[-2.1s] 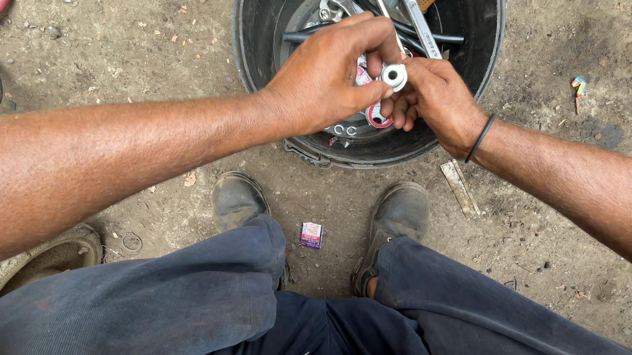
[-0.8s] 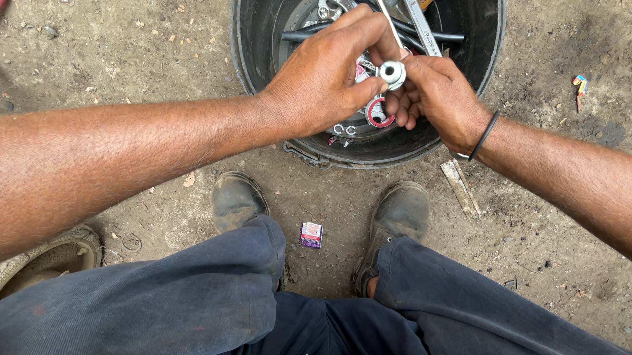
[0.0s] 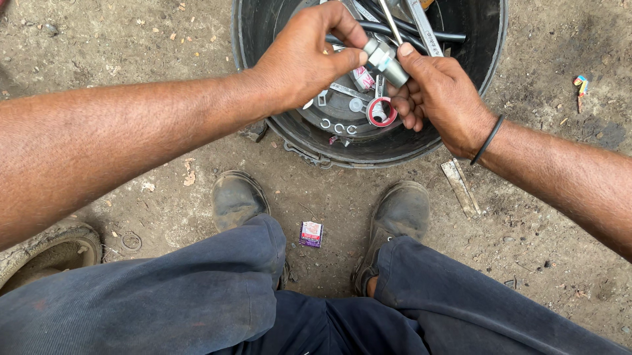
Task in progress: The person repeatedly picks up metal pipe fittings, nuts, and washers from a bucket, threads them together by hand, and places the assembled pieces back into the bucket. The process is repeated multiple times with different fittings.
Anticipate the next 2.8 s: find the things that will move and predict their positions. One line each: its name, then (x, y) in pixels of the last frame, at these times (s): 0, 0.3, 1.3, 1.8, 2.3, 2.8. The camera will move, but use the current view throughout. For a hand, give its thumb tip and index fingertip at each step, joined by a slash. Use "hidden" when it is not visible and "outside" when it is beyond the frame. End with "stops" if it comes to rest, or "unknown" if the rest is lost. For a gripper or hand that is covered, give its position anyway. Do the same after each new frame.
silver threaded pipe fitting: (386, 61) (380, 57) (318, 112) stops
long steel ring wrench: (426, 32) (426, 32) (426, 32) (426, 32) (426, 32) (417, 41)
left hand: (368, 56)/(360, 43) (358, 54)/(347, 44) (324, 36)/(325, 65) (326, 65)/(312, 57) (297, 27)/outside (284, 24)/outside
right hand: (408, 48)/(394, 95) (396, 54)/(401, 88) (363, 121)/(372, 107) (376, 129)/(383, 114) (377, 134)/(384, 117) (339, 9)/outside

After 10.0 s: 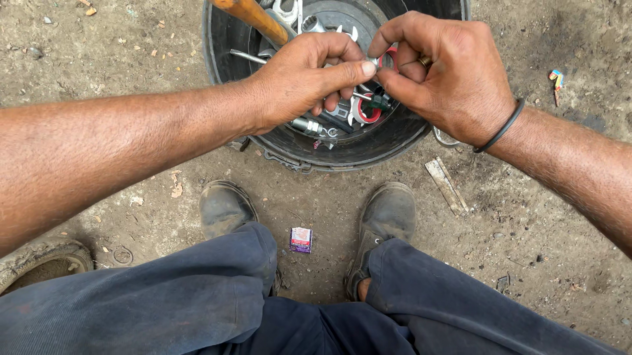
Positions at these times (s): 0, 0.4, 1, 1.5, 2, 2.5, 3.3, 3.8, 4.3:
small dull metal hex nut: (373, 63) (365, 67) (362, 69) (342, 59) (342, 60) (347, 52) hidden hidden hidden
small brass fitting: (426, 60) (422, 60) (418, 60) (398, 57) (394, 54) (399, 34) hidden hidden hidden
left hand: (367, 71)/(361, 82) (352, 71)/(364, 60) (351, 72)/(365, 76) (331, 66)/(345, 64) (334, 66)/(347, 65) (337, 58)/(351, 58) (332, 54)/(331, 71) (308, 63)/(310, 71) (322, 36)/(333, 43)
right hand: (382, 71)/(387, 51) (373, 78)/(375, 50) (370, 82)/(371, 43) (411, 32)/(374, 43) (395, 49)/(375, 31) (396, 38)/(377, 22) unknown

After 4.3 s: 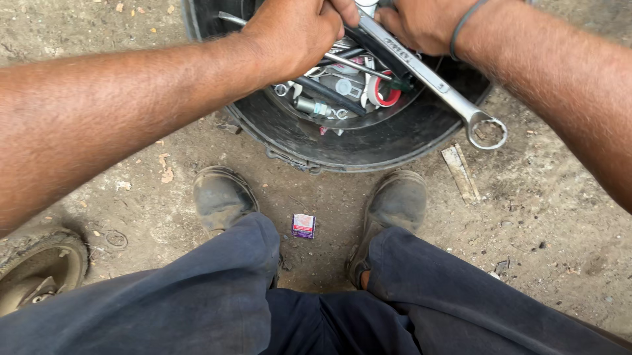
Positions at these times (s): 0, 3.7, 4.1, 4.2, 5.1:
long steel ring wrench: (415, 67) (500, 160) (445, 175) stops
left hand: (343, 13)/(356, 23) (297, 59)/(286, 39) (301, 58)/(295, 32) (293, 57)/(299, 26) (299, 68)/(305, 34)
right hand: (372, 14)/(397, 16) (420, 73)/(420, 68) (308, 119)/(282, 103) (306, 114)/(287, 98) (330, 138)/(292, 106)

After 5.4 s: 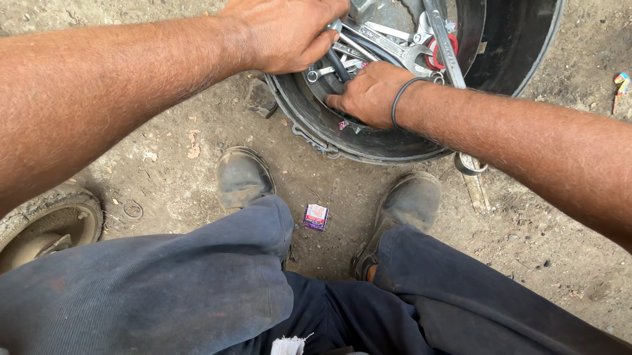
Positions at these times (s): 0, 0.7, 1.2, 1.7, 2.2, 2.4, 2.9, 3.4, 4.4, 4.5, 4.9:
silver threaded pipe fitting: (351, 93) (406, 68) (424, 23) (418, 21) (409, 35) (408, 36) (405, 48) (407, 50) (402, 59) (401, 59) (407, 48)
large silver hex nut: (336, 26) (363, 4) (381, 39) (374, 22) (385, 21) (383, 27) (379, 44) (386, 44) (377, 58) (378, 55) (385, 41)
left hand: (342, 36)/(347, 15) (386, 3)/outside (391, 18)/(394, 44) (380, 6)/(378, 30) outside/(381, 6) (393, 3)/(383, 36) (398, 33)/(393, 35) (401, 37)/(401, 40) (393, 34)/(395, 36) (395, 22)/(402, 18) (390, 30)/(372, 59)
right hand: (353, 110)/(316, 96) (417, 73)/(410, 41) (435, 35)/(429, 8) (420, 39)/(430, 7) (439, 31)/(419, 69) (434, 35)/(420, 69) (430, 42)/(409, 61) (430, 44)/(411, 60) (422, 47)/(413, 75) (421, 48)/(411, 75) (428, 38)/(415, 64)

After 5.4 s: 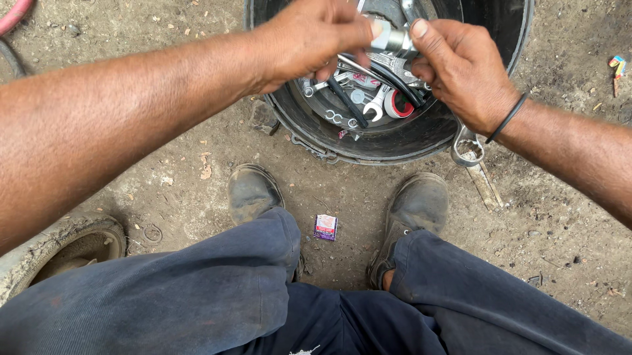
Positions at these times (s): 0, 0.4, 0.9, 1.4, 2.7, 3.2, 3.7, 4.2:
silver threaded pipe fitting: (399, 40) (402, 23) (404, 37) (428, 49) (389, 37) (383, 42) (378, 53) (378, 52)
large silver hex nut: (379, 35) (380, 18) (383, 32) (426, 49) (366, 37) (361, 39) (346, 48) (349, 46)
small brass fitting: hidden hidden hidden hidden hidden hidden (431, 49) (427, 63)
left hand: (383, 36)/(374, 45) (379, 4)/(374, 46) (389, 38)/(368, 51) (413, 76)/(414, 46) (373, 22)/(364, 63) (366, 27)/(358, 61) (352, 29)/(366, 46) (346, 34)/(369, 38)
right hand: (416, 28)/(404, 52) (422, 10)/(412, 37) (421, 17)/(414, 56) (438, 9)/(412, 40) (405, 32)/(414, 56) (396, 36)/(407, 64) (376, 76)/(401, 35) (388, 67)/(401, 62)

